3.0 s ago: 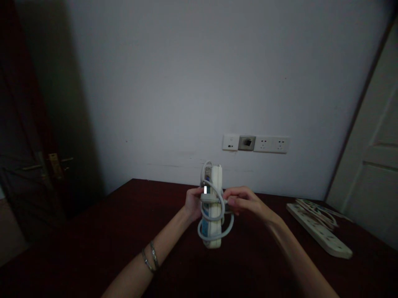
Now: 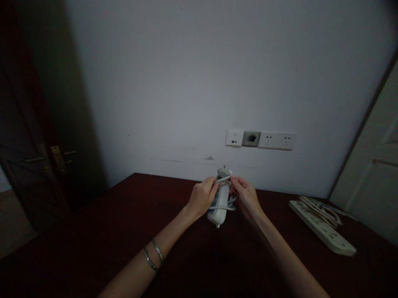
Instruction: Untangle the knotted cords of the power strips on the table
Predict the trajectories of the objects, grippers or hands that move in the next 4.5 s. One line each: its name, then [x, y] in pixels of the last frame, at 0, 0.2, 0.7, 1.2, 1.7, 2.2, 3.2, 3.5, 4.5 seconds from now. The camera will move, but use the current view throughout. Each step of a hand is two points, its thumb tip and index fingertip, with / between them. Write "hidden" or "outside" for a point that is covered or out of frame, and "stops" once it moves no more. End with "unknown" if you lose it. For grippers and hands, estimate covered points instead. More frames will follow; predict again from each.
white power strip with blue sockets and cord: [220, 199] [218, 205] [206, 200] [225, 205] [241, 204] [220, 190] [232, 194] [231, 195] [206, 184]
left hand: [219, 185]/[221, 188] [213, 181]/[214, 182] [191, 167]/[190, 174] [220, 179]/[224, 183] [252, 220]/[251, 199] [220, 181]/[219, 178] [235, 210]/[228, 180] [233, 208]/[228, 180] [203, 175]/[202, 172]
right hand: [230, 177]/[231, 184] [225, 180]/[225, 186] [231, 179]/[231, 189] [258, 170]/[261, 171] [276, 170]/[279, 175] [253, 168]/[254, 171] [255, 166]/[254, 164] [243, 179]/[243, 169] [259, 170]/[258, 163]

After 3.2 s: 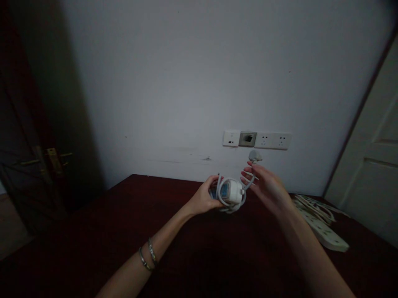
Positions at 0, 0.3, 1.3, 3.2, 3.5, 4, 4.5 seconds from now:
white power strip with blue sockets and cord: [228, 193] [227, 194] [203, 183] [184, 211] [185, 213] [184, 215] [183, 216]
left hand: [231, 208]/[224, 180] [229, 206]/[224, 179] [200, 175]/[199, 172] [190, 194]/[184, 198] [190, 195]/[183, 200] [189, 198]/[179, 198] [189, 197]/[178, 193]
right hand: [249, 165]/[249, 163] [238, 178]/[239, 169] [254, 169]/[253, 163] unknown

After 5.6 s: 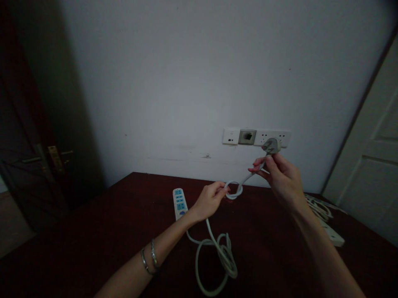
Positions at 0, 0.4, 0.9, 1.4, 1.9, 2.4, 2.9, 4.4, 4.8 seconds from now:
white power strip with blue sockets and cord: [180, 205] [181, 204] [180, 205] [180, 202] [180, 201] [180, 203] [180, 201] [181, 217] [182, 218]
left hand: [228, 188]/[231, 193] [227, 189]/[229, 194] [228, 186]/[229, 190] [216, 175]/[219, 179] [215, 173]/[219, 178] [226, 186]/[219, 170] [219, 179]/[217, 172] [207, 167]/[211, 173] [205, 167]/[208, 171]
right hand: [266, 157]/[260, 160] [252, 161]/[248, 159] [244, 164]/[244, 162] [244, 174]/[236, 174] [234, 185]/[228, 184] [233, 184]/[229, 171] [233, 186]/[228, 171] [218, 177]/[220, 181] [221, 172]/[218, 180]

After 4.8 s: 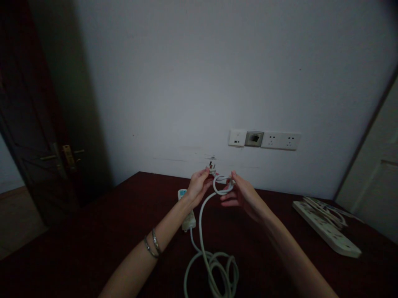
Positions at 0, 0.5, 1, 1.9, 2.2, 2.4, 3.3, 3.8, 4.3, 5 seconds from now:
left hand: [211, 168]/[215, 172] [206, 169]/[209, 171] [202, 165]/[203, 168] [220, 180]/[230, 190] [217, 178]/[217, 187] [228, 197]/[223, 208] [228, 197]/[229, 200] [214, 225]/[223, 230] [211, 171]/[212, 170] [208, 169]/[211, 173]
right hand: [228, 174]/[224, 182] [221, 181]/[223, 189] [212, 206]/[208, 196] [248, 170]/[247, 171] [279, 164]/[274, 166] [291, 167]/[287, 168] [308, 169]/[308, 173] [351, 174]/[352, 174] [285, 164]/[278, 164] [222, 186]/[225, 197]

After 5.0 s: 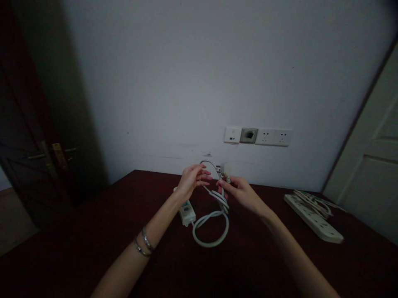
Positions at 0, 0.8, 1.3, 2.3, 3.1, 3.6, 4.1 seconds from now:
white power strip with blue sockets and cord: [187, 211] [189, 212] [189, 212] [190, 211] [191, 211] [184, 198] [183, 198]
left hand: [204, 165]/[206, 169] [217, 198]/[225, 187] [210, 200]/[223, 186] [211, 202]/[220, 188] [221, 211]/[224, 193] [219, 215]/[224, 194] [218, 203]/[229, 191]
right hand: [217, 181]/[220, 191] [243, 166]/[240, 172] [258, 176]/[255, 174] [232, 196]/[233, 197] [237, 206]/[235, 208] [234, 212]/[234, 211] [231, 207]/[230, 207]

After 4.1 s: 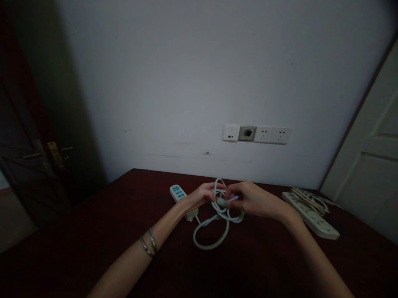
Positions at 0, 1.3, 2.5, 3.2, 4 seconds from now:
white power strip with blue sockets and cord: [180, 196] [178, 196] [178, 195] [185, 204] [181, 199]
left hand: [215, 201]/[226, 189] [219, 191]/[223, 179] [219, 204]/[216, 204] [201, 173]/[202, 178] [220, 200]/[227, 195]
right hand: [229, 205]/[227, 205] [224, 201]/[225, 205] [218, 188]/[220, 194] [234, 208]/[234, 204] [227, 171]/[227, 175]

